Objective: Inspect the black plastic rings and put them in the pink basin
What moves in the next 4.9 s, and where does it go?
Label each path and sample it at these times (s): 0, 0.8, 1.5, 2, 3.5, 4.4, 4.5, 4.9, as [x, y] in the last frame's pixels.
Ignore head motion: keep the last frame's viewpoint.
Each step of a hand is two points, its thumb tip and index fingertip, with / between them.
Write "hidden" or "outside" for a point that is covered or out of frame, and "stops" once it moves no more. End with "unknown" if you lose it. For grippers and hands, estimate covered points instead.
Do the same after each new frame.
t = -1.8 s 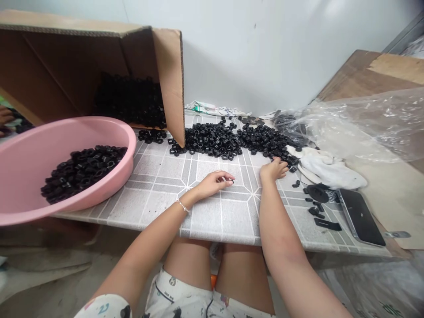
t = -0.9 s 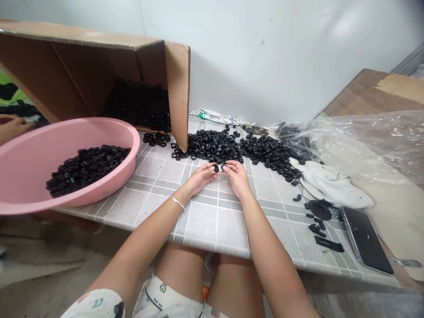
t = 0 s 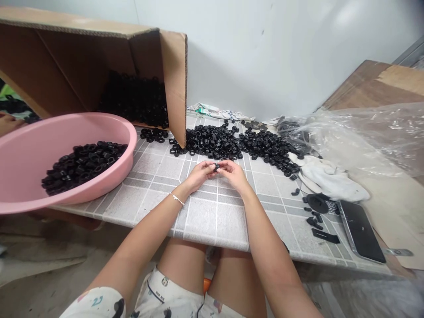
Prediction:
black plastic ring: [217, 166] [219, 168] [213, 163] [214, 164] [194, 142] hidden hidden hidden
left hand: [217, 166]/[214, 165] [218, 166]/[216, 168] [212, 164]/[208, 161] [214, 164]/[209, 162] [191, 145]/[191, 141] [200, 167]/[201, 156] [198, 165]/[197, 153] [194, 164]/[196, 156]
right hand: [217, 169]/[218, 164] [223, 160]/[222, 173] [222, 164]/[221, 162] [219, 166]/[218, 164] [228, 156]/[219, 164] [230, 166]/[234, 155] [225, 169]/[228, 158] [222, 170]/[220, 166]

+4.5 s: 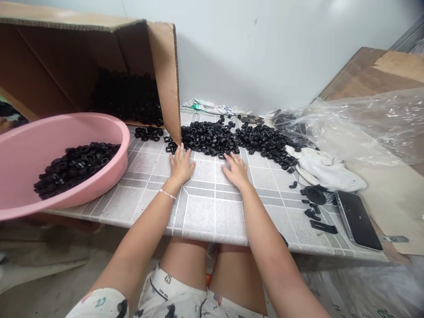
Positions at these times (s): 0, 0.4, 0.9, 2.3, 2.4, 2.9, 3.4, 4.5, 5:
black plastic ring: hidden [184, 152] [178, 155] [210, 162] [210, 162] [209, 165] [211, 164] [206, 157] [206, 156]
small black plastic piece: hidden [220, 165] [208, 169] hidden hidden hidden hidden hidden hidden
left hand: [194, 163]/[192, 151] [190, 162]/[191, 154] [178, 159]/[180, 153] [211, 166]/[209, 161] [211, 166]/[208, 161] [213, 169]/[208, 166] [213, 167]/[209, 164] [206, 160]/[202, 158] [206, 160]/[202, 157]
right hand: [222, 166]/[224, 155] [219, 167]/[216, 163] [210, 172]/[208, 172] [211, 163]/[210, 158] [212, 163]/[212, 158] [210, 166]/[211, 165] [212, 163]/[214, 167] [215, 158]/[210, 157] [224, 154]/[211, 156]

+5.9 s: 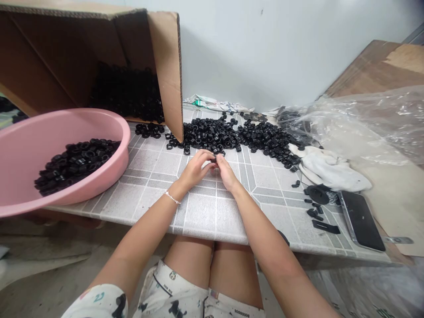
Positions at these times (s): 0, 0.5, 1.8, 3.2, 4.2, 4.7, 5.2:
black plastic ring: [213, 160] [122, 152] hidden hidden hidden hidden hidden
left hand: [215, 163]/[214, 161] [123, 134]/[122, 128] [127, 152]/[126, 135] [217, 162]/[219, 148] [221, 162]/[219, 154] [219, 156]/[218, 157] [221, 164]/[221, 160]
right hand: [219, 154]/[215, 163] [225, 151]/[215, 158] [236, 151]/[235, 152] [225, 155]/[229, 155] [224, 157]/[222, 156] [222, 159]/[221, 156] [223, 160]/[222, 160]

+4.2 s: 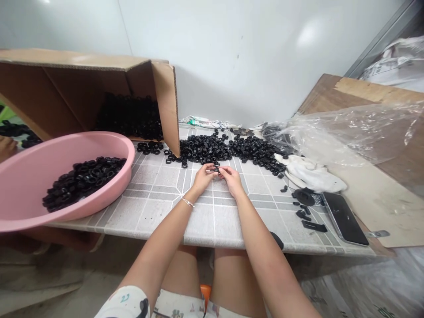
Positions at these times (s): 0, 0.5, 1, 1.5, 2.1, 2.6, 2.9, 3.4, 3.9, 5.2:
right hand: [219, 170]/[219, 169] [218, 171]/[218, 169] [219, 171]/[218, 172] [215, 173]/[215, 164] [218, 175]/[216, 177] [217, 176]/[215, 173] [219, 172]/[217, 167] [225, 165]/[218, 169] [227, 165]/[221, 174] [220, 169]/[218, 176]

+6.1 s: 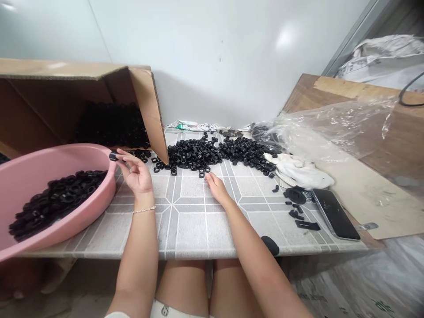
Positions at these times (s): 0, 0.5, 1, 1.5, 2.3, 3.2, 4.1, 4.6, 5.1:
left hand: [120, 156]/[124, 152] [120, 162]/[122, 155] [112, 163]/[114, 161] [205, 184]/[209, 179] [204, 182]/[208, 174] [200, 176]/[200, 172] [205, 181]/[205, 174] [207, 183]/[206, 178] [206, 177]/[204, 173]
right hand: [208, 175]/[206, 183] [208, 176]/[206, 184] [208, 176]/[206, 184] [210, 176]/[209, 181] [221, 164]/[223, 162] [223, 171]/[220, 177] [206, 181]/[206, 177] [206, 181]/[206, 180] [214, 174]/[209, 176]

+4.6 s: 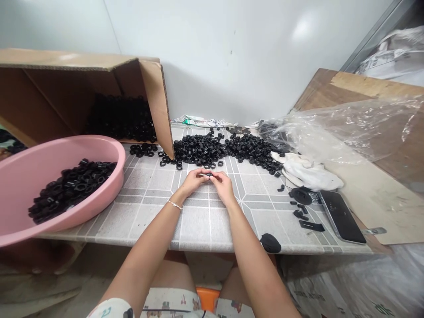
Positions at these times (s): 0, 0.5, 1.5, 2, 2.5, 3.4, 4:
black plastic ring: [209, 175] [210, 170] [212, 176] [215, 176] [68, 150] hidden hidden
left hand: [211, 179]/[210, 174] [210, 173]/[208, 168] [213, 174]/[213, 174] [218, 180]/[218, 176] [89, 158]/[75, 137] [195, 180]/[198, 172] [199, 181]/[202, 171]
right hand: [210, 176]/[210, 176] [218, 169]/[213, 172] [214, 173]/[214, 178] [219, 169]/[216, 178] [211, 172]/[209, 174] [238, 161]/[241, 160] [202, 180]/[202, 175]

